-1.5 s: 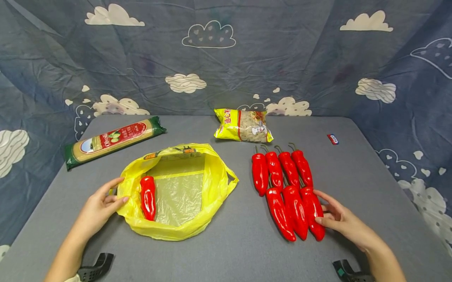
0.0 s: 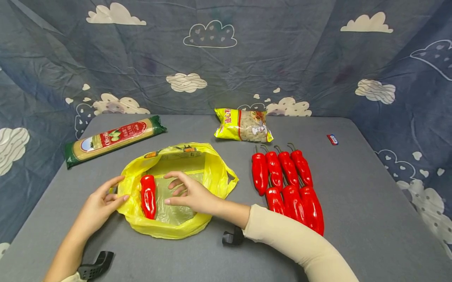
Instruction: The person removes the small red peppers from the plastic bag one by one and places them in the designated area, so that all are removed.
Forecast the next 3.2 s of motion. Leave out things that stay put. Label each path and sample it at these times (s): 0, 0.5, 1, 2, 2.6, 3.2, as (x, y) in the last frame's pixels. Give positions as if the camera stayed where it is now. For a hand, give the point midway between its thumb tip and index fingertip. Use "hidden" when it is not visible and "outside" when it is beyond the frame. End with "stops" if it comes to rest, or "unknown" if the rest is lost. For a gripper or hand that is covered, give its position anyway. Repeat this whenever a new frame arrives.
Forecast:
red pepper: (148, 196) (148, 196) (148, 196) (174, 198) (292, 177) (330, 204)
right hand: (172, 188) (158, 192) (149, 193) (175, 195) (300, 179) (336, 195)

